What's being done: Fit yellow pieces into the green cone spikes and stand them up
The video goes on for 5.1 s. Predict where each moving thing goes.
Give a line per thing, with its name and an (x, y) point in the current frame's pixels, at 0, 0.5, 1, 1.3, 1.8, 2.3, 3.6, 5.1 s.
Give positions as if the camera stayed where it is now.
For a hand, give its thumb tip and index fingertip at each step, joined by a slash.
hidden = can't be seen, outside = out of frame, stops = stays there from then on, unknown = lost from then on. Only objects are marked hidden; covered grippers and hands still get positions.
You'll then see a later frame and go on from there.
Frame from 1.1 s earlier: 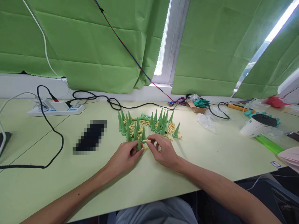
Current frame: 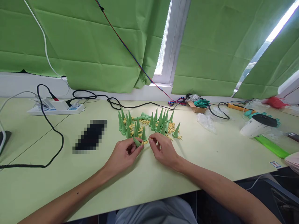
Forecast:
small yellow piece: (150, 139) (146, 142) (144, 144) stops
right hand: (151, 140)/(149, 143) (149, 142)/(147, 145) (147, 144)/(146, 146) (147, 143)/(148, 148) (147, 142)/(154, 152) (148, 143)/(146, 145) (148, 143)/(147, 145) (148, 143)/(151, 149)

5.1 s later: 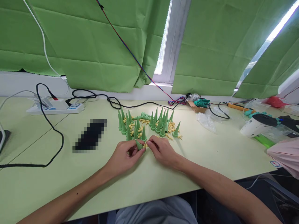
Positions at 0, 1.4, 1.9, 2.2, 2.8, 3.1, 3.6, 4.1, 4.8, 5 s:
green cone spike: (139, 145) (140, 148) (139, 144) (137, 143) (138, 145) (139, 148) (140, 153) stops
left hand: (144, 148)/(144, 148) (143, 151)/(146, 146) (144, 147)/(144, 146) (143, 146)/(144, 144) (144, 148)/(143, 147) (144, 149)/(145, 148) (142, 151)/(148, 148) (143, 151)/(147, 150) (142, 152)/(146, 153) (142, 153)/(146, 154)
right hand: (148, 143)/(151, 148) (148, 143)/(154, 151) (146, 142)/(146, 145) (147, 142)/(147, 146) (147, 143)/(148, 147) (147, 143)/(150, 148) stops

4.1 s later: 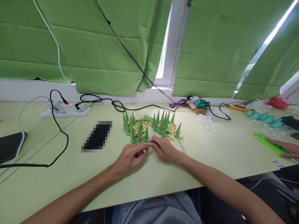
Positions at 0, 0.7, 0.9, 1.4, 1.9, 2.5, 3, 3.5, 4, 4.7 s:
green cone spike: (144, 151) (145, 151) (145, 152) (146, 153) (147, 155) (148, 156) (147, 154) (146, 154) (144, 150) (142, 147)
left hand: (147, 150)/(151, 148) (146, 150)/(149, 151) (146, 151)/(149, 152) (145, 152)/(149, 154) (145, 153)/(149, 156) (145, 153)/(150, 156) (146, 154)/(150, 156) (146, 154)/(148, 157) (147, 151)/(149, 151) (146, 148)/(145, 151)
right hand: (150, 143)/(152, 147) (150, 143)/(151, 148) (150, 144)/(151, 148) (150, 143)/(154, 149) (149, 143)/(156, 151) (149, 144)/(156, 151) (148, 142)/(158, 151) (148, 141)/(157, 150) (148, 143)/(155, 151) (151, 137)/(159, 146)

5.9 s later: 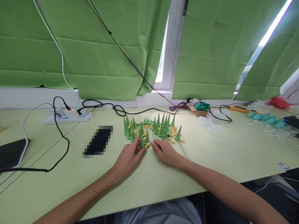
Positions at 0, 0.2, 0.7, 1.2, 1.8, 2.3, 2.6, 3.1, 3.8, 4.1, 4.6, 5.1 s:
green cone spike: (147, 138) (147, 138) (147, 137) (152, 138) (152, 140) (151, 140) (152, 141) (152, 147) (152, 148) (152, 150) (151, 150) (150, 152)
left hand: (146, 147)/(142, 147) (146, 148)/(142, 145) (147, 152)/(145, 157) (148, 155)/(150, 149) (149, 157)/(149, 147) (149, 157)/(148, 145) (149, 157)/(150, 145) (149, 156)/(149, 145) (152, 155)/(152, 147) (152, 156)/(151, 155) (151, 155)/(149, 159) (152, 157)/(152, 159)
right hand: (152, 143)/(157, 151) (154, 140)/(153, 143) (153, 149)/(145, 144) (156, 142)/(148, 139) (155, 144)/(148, 142) (154, 145)/(149, 144) (157, 145)/(152, 147) (159, 144)/(155, 145) (158, 144)/(154, 146) (157, 148)/(153, 149) (164, 139)/(158, 136) (164, 143)/(158, 141)

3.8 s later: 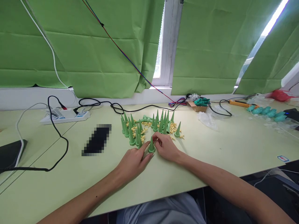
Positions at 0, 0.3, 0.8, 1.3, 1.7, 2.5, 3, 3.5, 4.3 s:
green cone spike: (151, 146) (151, 147) (150, 148) (149, 149) (148, 151) (146, 151) (144, 148) (145, 147) (145, 144)
small yellow piece: hidden hidden (158, 138) (158, 138) (156, 141) (154, 145) (153, 145) (154, 145) hidden
left hand: (151, 153)/(151, 144) (151, 153)/(150, 153) (150, 153)/(148, 156) (151, 155)/(152, 156) (153, 155)/(152, 158) (151, 153)/(151, 156) (148, 150)/(148, 151) (148, 150)/(145, 155) (145, 150)/(146, 134)
right hand: (157, 142)/(153, 143) (156, 145)/(152, 147) (164, 136)/(156, 133) (163, 140)/(157, 138) (161, 141)/(155, 139) (158, 143)/(152, 141) (155, 143)/(152, 143) (154, 143)/(154, 145) (154, 144)/(156, 146)

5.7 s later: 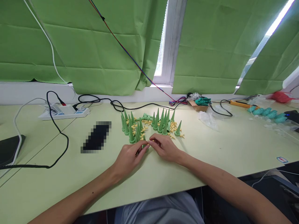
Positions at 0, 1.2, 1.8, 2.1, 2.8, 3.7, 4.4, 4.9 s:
right hand: (150, 142)/(150, 145) (153, 136)/(154, 141) (153, 136)/(155, 142) (152, 138)/(153, 143) (151, 140)/(152, 144) (151, 140)/(152, 144) (151, 140)/(153, 144) (151, 140)/(154, 145)

